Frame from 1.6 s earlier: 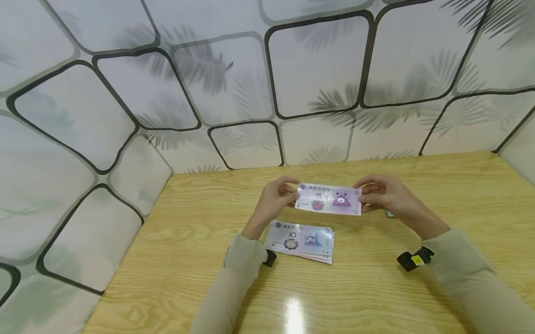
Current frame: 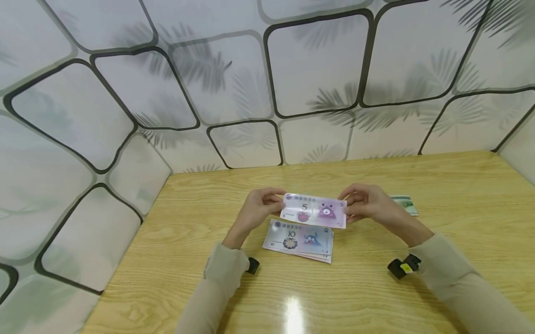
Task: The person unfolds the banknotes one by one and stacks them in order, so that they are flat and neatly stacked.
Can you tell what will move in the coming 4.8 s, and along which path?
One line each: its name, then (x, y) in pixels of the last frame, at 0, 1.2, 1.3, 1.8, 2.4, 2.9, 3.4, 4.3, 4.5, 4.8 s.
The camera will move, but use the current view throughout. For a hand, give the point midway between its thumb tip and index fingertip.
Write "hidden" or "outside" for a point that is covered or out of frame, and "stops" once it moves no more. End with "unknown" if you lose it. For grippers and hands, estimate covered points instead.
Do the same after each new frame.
purple 5 banknote: (313, 211) (303, 229) (303, 231) (308, 236) stops
left hand: (286, 199) (278, 215) (278, 216) (276, 213) (302, 198) (320, 195) (333, 195) (351, 193) (354, 194) (360, 196)
right hand: (340, 205) (329, 223) (328, 224) (341, 214) (378, 199) (391, 198) (399, 197) (410, 192) stops

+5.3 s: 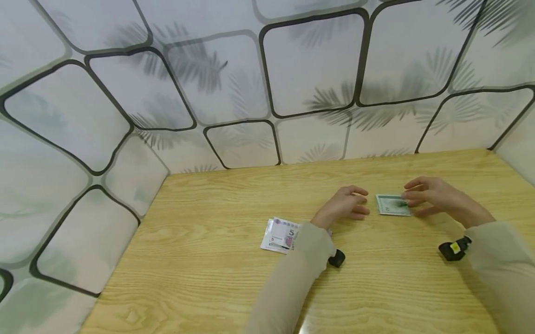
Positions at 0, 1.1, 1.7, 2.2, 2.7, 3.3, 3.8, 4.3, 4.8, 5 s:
green banknote: (394, 205) (380, 211) (382, 196) (374, 193) (365, 192) (354, 194) (348, 195) (342, 196) stops
left hand: (366, 196) (370, 198) (354, 193) (348, 189) (337, 186) (325, 187) (319, 188) (315, 189) (313, 192) (311, 192)
right hand: (404, 190) (385, 196) (387, 187) (386, 184) (383, 185) (374, 187) (372, 190) (367, 192) stops

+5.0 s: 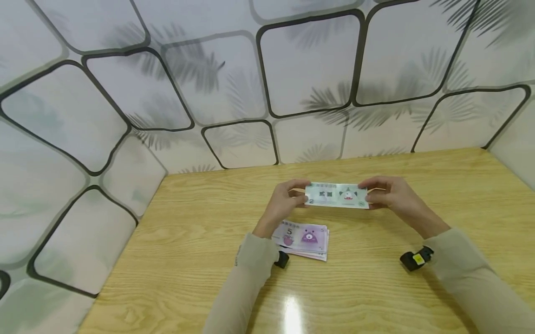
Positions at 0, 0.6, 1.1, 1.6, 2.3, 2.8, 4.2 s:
green banknote: (337, 196) (326, 200) (318, 206) (311, 214) (302, 228) (299, 234) (315, 223)
stack of banknotes with blue 10 note: (298, 251) (298, 251) (298, 251) (298, 251) (298, 251) (298, 251) (307, 238)
left hand: (309, 191) (299, 195) (291, 201) (284, 204) (276, 213) (271, 218) (297, 233)
right hand: (360, 191) (351, 197) (343, 205) (334, 212) (326, 220) (322, 223) (332, 234)

